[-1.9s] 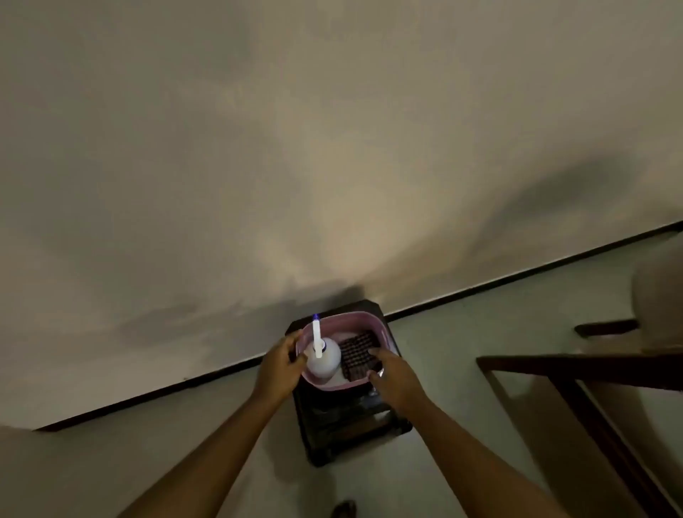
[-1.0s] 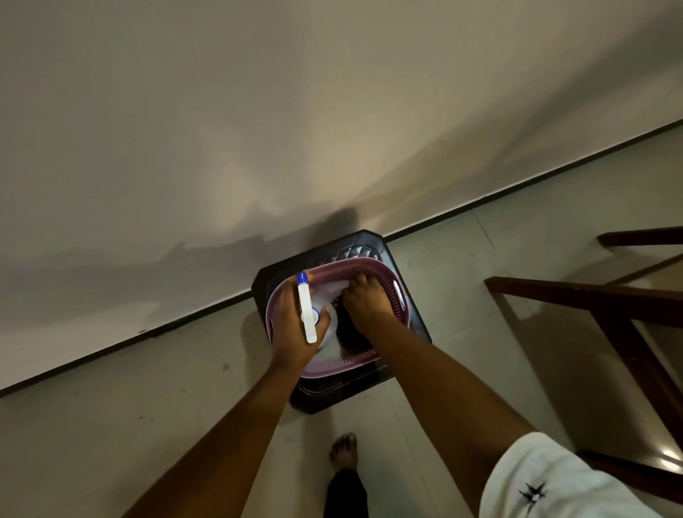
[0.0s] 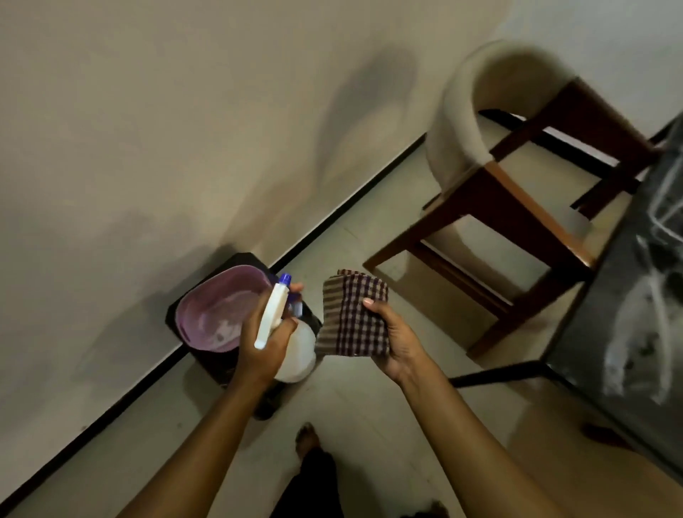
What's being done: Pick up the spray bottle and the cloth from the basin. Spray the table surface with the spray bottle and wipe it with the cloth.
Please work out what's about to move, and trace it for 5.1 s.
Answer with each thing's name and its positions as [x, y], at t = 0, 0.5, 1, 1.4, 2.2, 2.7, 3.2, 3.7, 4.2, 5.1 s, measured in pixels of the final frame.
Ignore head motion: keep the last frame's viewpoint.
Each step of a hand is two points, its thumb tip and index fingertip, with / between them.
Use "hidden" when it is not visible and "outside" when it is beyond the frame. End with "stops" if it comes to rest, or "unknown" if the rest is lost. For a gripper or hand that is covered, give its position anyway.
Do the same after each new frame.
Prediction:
white spray bottle with blue nozzle: [286, 336] [521, 469] [662, 499] [674, 500] outside outside [600, 475] [598, 466] [592, 452] [595, 440]
checkered cloth: [353, 314] outside outside outside outside outside [606, 354] [584, 368] [638, 401] [638, 361]
left hand: [294, 318]/[284, 291] [523, 450]/[576, 424] outside/[682, 446] outside [682, 511]/outside [651, 484]/[645, 457] [600, 438]/[592, 413] [597, 433]/[593, 404] [595, 419]/[593, 395] [601, 404]/[591, 382]
right hand: [359, 307]/[351, 303] outside/[640, 435] outside outside outside outside [596, 389]/[559, 342] [581, 412]/[549, 373] [621, 437]/[596, 391] [616, 379]/[593, 341]

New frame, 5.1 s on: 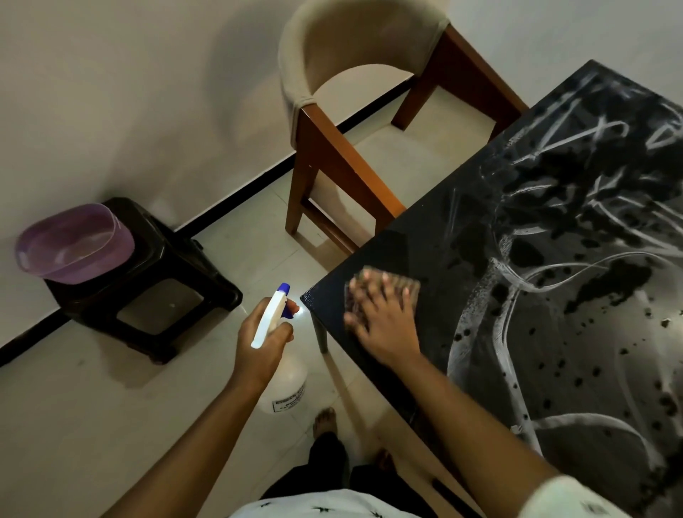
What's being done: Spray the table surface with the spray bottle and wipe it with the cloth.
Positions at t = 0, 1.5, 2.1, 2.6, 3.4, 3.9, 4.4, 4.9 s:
white spray bottle with blue nozzle: [277, 357] [308, 371] [321, 401] [352, 424] [387, 457] [406, 466] [406, 472] [421, 475]
checkered cloth: [382, 299] [404, 375] [428, 401] [432, 299] [454, 311] [482, 447] [492, 383] [504, 374]
left hand: [290, 324]/[296, 306] [319, 343]/[322, 322] [333, 368]/[323, 339] [360, 391]/[354, 356] [389, 421]/[401, 388] [424, 446]/[422, 414] [424, 445]/[416, 420] [433, 446]/[434, 417]
right hand: [349, 312]/[356, 281] [368, 395]/[375, 350] [391, 420]/[400, 372] [401, 308]/[411, 275] [416, 332]/[429, 287] [446, 481]/[446, 417] [454, 406]/[461, 353] [468, 393]/[470, 341]

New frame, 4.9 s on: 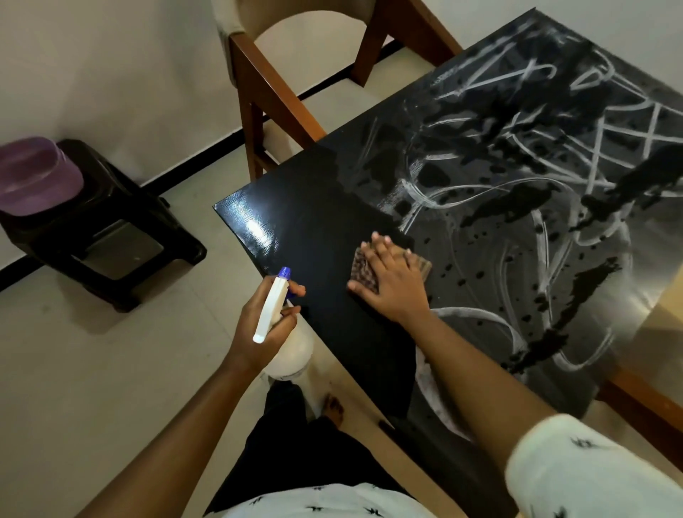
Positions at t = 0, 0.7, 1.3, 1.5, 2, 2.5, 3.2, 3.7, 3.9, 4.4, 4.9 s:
white spray bottle with blue nozzle: [282, 329] [277, 398] outside outside outside outside outside [391, 516] [392, 505] [396, 507] [380, 485]
checkered cloth: [390, 269] [378, 365] [489, 447] [563, 447] [602, 421] [476, 470] [427, 407] [480, 480] [472, 394] [508, 466] [473, 447]
left hand: [298, 308]/[297, 281] [300, 374]/[294, 345] outside/[394, 483] [415, 504]/[424, 486] outside outside outside/[393, 479] [401, 484]/[367, 446] [402, 473]/[368, 437] [404, 474]/[363, 435] [385, 449]/[351, 414]
right hand: [352, 282]/[366, 244] [338, 375]/[344, 338] [531, 417]/[483, 407] [614, 418]/[572, 413] [657, 395]/[603, 377] outside/[429, 462] [412, 459]/[386, 401] outside/[439, 479] [449, 437]/[432, 383] outside/[466, 455] [450, 497]/[431, 435]

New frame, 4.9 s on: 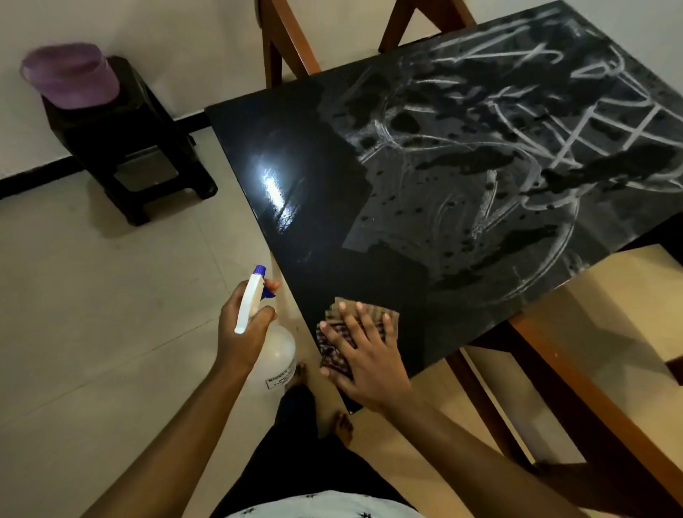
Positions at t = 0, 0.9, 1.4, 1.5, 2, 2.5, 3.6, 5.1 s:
white spray bottle with blue nozzle: [265, 335] [262, 289] [272, 312] [274, 316] [278, 351] [287, 370] [332, 401] [287, 340]
checkered cloth: [357, 334] [362, 236] [375, 332] [384, 310] [378, 369] [406, 305] [533, 349] [501, 332]
left hand: [274, 303]/[261, 281] [277, 267]/[275, 243] [285, 288]/[279, 263] [285, 291]/[281, 266] [288, 323]/[270, 299] [299, 343]/[279, 315] [385, 355]/[391, 355] [297, 299]/[318, 283]
right hand: [323, 363]/[326, 320] [324, 248]/[341, 215] [334, 356]/[348, 314] [346, 325]/[360, 286] [332, 387]/[350, 341] [368, 316]/[381, 281] [596, 348]/[547, 328] [510, 313]/[487, 305]

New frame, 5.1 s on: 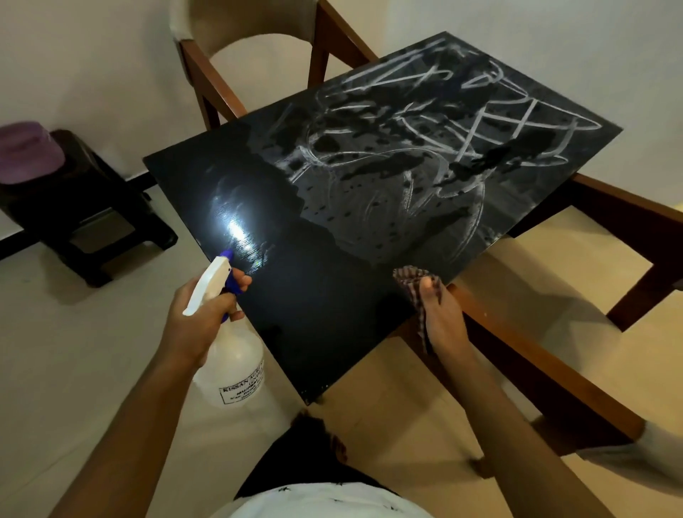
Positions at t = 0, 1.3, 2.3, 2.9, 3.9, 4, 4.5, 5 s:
white spray bottle with blue nozzle: [224, 336] [244, 257] [267, 254] [267, 265] [235, 267] [225, 267] [197, 229] [187, 198]
checkered cloth: [419, 297] [361, 245] [375, 257] [351, 270] [324, 178] [323, 178] [314, 218] [317, 197]
left hand: [231, 300]/[244, 280] [250, 232]/[256, 213] [269, 226]/[269, 207] [274, 239]/[276, 216] [245, 241]/[254, 220] [236, 240]/[246, 222] [220, 199]/[235, 185] [208, 161]/[213, 160]
right hand: [419, 277]/[407, 278] [347, 271]/[338, 243] [356, 279]/[349, 253] [331, 297]/[326, 271] [295, 190]/[306, 174] [295, 191]/[306, 174] [284, 231]/[296, 211] [286, 207]/[299, 189]

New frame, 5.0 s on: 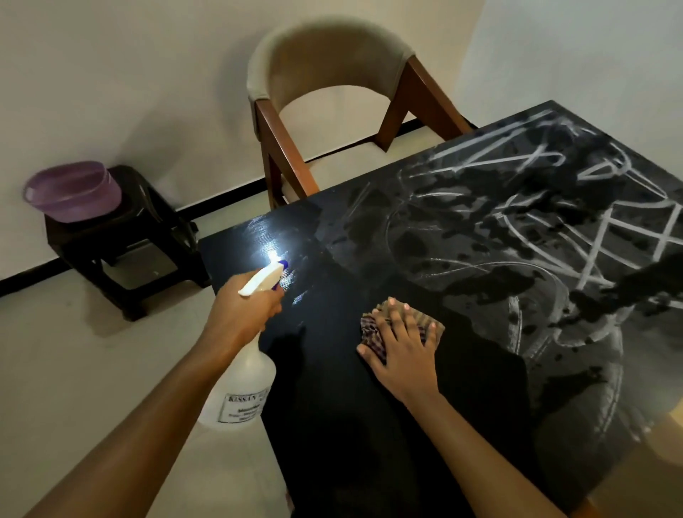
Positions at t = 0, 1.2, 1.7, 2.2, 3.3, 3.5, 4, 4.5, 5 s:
white spray bottle with blue nozzle: [244, 355] [253, 231] [252, 231] [252, 231] [253, 232] [254, 231] [256, 234] [268, 293] [311, 416]
checkered cloth: [399, 331] [342, 254] [343, 212] [330, 206] [326, 262] [333, 250] [349, 308] [370, 303] [387, 366]
left hand: [277, 300]/[283, 297] [256, 207]/[257, 180] [255, 205]/[249, 184] [257, 206]/[248, 188] [258, 207]/[250, 191] [257, 209]/[248, 192] [260, 210]/[253, 189] [269, 266]/[280, 238] [309, 373]/[328, 348]
right hand: [361, 344]/[376, 310] [310, 270]/[323, 243] [310, 217]/[327, 200] [303, 214]/[314, 193] [298, 281]/[306, 252] [307, 265]/[313, 239] [316, 330]/[326, 295] [336, 321]/[349, 290] [362, 406]/[361, 359]

